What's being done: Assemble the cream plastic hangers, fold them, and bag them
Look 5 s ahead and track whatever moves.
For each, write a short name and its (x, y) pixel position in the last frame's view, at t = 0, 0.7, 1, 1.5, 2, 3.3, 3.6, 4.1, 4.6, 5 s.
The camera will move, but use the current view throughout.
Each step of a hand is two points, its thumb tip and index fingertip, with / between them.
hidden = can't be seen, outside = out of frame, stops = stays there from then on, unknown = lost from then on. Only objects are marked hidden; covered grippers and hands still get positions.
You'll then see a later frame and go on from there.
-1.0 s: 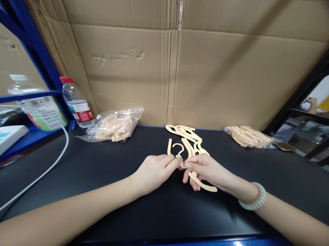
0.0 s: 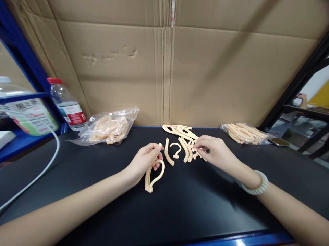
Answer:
cream folding hanger body: (150, 171) (160, 173) (165, 169) (168, 151) (162, 156) (169, 154) (169, 154) (161, 148) stops
cream plastic hanger hook: (161, 172) (171, 163) (180, 160) (185, 161) (185, 166) (189, 170) (189, 170) (189, 155) (180, 153) (178, 150)
left hand: (165, 146)/(164, 150) (166, 147)/(163, 151) (168, 152)/(166, 142) (174, 171)/(180, 165) (173, 174)/(172, 176) (177, 177)/(175, 179) (177, 177)/(175, 179) (170, 165)/(169, 165) (168, 164)/(171, 165) (172, 168)/(175, 166)
right hand: (199, 148)/(194, 151) (175, 194)/(168, 179) (178, 187)/(179, 182) (181, 171)/(183, 171) (178, 180)/(182, 177) (177, 187)/(184, 181) (177, 189)/(184, 182) (184, 158)/(184, 158) (177, 157)/(175, 156) (180, 157)/(176, 151)

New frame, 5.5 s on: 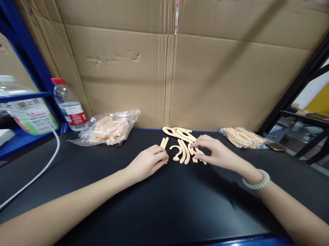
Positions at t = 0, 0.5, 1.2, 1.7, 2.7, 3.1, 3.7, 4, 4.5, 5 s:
small cream hanger end piece: (193, 152) (193, 152) (197, 149) (199, 146) (199, 147) (199, 147) (199, 147) hidden hidden hidden
cream folding hanger body: (184, 135) (184, 135) (184, 135) (184, 135) (193, 133) (190, 133) (200, 126) (180, 156) (177, 161) (163, 159)
left hand: (167, 161)/(168, 162) (167, 161)/(168, 162) (166, 160)/(168, 162) (167, 162)/(172, 159) (174, 171)/(185, 165) (179, 183)/(189, 182) (176, 178)/(185, 178) (167, 151)/(166, 149) (172, 160)/(173, 159) (160, 150)/(160, 150)
right hand: (193, 158)/(189, 150) (198, 166)/(191, 156) (201, 159)/(199, 157) (205, 151)/(200, 148) (199, 137)/(197, 138) (198, 136)/(194, 129) (205, 126)/(205, 123) (192, 146)/(191, 141) (186, 161)/(183, 156) (190, 154)/(191, 158)

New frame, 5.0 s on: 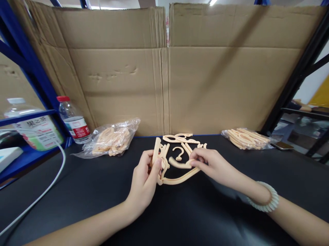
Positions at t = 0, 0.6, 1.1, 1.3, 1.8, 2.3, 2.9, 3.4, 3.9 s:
cream folding hanger body: (162, 167) (180, 175) (166, 199) (162, 201) (161, 204) (159, 189) (166, 187) (169, 183) (168, 173)
small cream hanger end piece: (180, 165) (202, 150) (195, 162) (193, 162) (210, 201) (203, 138) (201, 143) (198, 149) (198, 149)
curved cream hanger arm: (181, 179) hidden hidden hidden hidden (164, 194) (174, 192) (177, 192) (189, 170)
left hand: (161, 159)/(161, 159) (177, 177)/(177, 185) (184, 180)/(183, 179) (182, 178)/(182, 186) (182, 179)/(177, 195) (176, 172)/(180, 171) (174, 167)/(175, 162) (177, 164)/(180, 170) (173, 162)/(174, 171)
right hand: (191, 160)/(193, 164) (187, 166)/(188, 163) (182, 173)/(180, 176) (182, 172)/(183, 177) (187, 183)/(188, 194) (207, 141)/(202, 134) (187, 171)/(181, 166) (174, 205)/(178, 197) (180, 179)/(184, 183)

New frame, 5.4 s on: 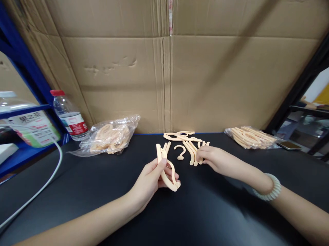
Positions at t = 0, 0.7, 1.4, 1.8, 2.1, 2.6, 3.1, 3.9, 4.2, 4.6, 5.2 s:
cream folding hanger body: (167, 172) (171, 175) (172, 175) (169, 169) (166, 183) (166, 186) (164, 191) (158, 189) (158, 187) (165, 179) (166, 180)
small cream hanger end piece: hidden hidden (179, 159) (192, 175) (199, 182) (199, 192) (200, 195) (204, 176) (206, 145) (204, 149) (202, 150)
cream plastic hanger hook: (173, 171) (178, 174) (181, 180) (185, 192) (186, 222) (167, 209) (169, 214) (167, 209) (165, 185) (173, 176) (180, 164)
left hand: (170, 157)/(172, 169) (178, 165)/(179, 168) (179, 169)/(173, 165) (176, 168)/(174, 161) (174, 175)/(178, 165) (171, 176)/(174, 178) (162, 182)/(171, 182) (170, 165)/(170, 175) (168, 159)/(168, 168) (163, 154)/(164, 162) (162, 151)/(162, 160)
right hand: (206, 159)/(200, 165) (184, 195)/(173, 192) (184, 183)/(181, 185) (190, 161)/(186, 158) (186, 165)/(184, 164) (183, 177)/(182, 183) (180, 178)/(186, 188) (194, 157)/(196, 166) (209, 141)/(204, 143) (215, 149)/(204, 151) (186, 195)/(178, 187)

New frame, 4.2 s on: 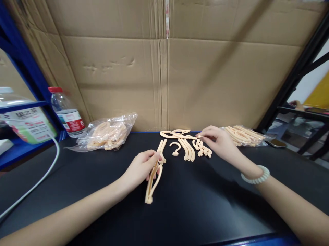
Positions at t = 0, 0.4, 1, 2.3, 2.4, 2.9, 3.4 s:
cream folding hanger body: (152, 179) (159, 172) (159, 171) (155, 166) (155, 166) (148, 157) (155, 151)
cream plastic hanger hook: (159, 177) (166, 169) (173, 157) (186, 173) (186, 173) (188, 158) (188, 156)
left hand: (162, 153)/(163, 162) (158, 148)/(159, 156) (157, 145)/(157, 154) (178, 180)/(173, 185) (178, 181)/(173, 185) (168, 168)/(169, 168) (157, 163)/(164, 164)
right hand: (201, 137)/(197, 139) (208, 145)/(197, 147) (178, 184)/(171, 178) (175, 189)/(182, 184) (175, 190)/(181, 184) (181, 161)/(181, 162) (182, 159)/(181, 158)

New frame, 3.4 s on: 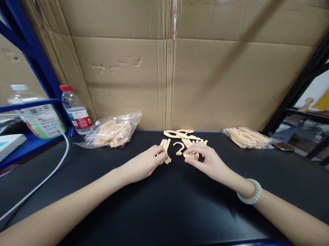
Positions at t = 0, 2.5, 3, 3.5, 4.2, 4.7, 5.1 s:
cream plastic hanger hook: (192, 155) (178, 146) stops
left hand: (161, 161)/(168, 163) (168, 167)/(174, 163) (167, 167)/(173, 160) (172, 177)/(181, 176) (173, 177)/(180, 177) (172, 177)/(179, 178) (172, 175)/(178, 175)

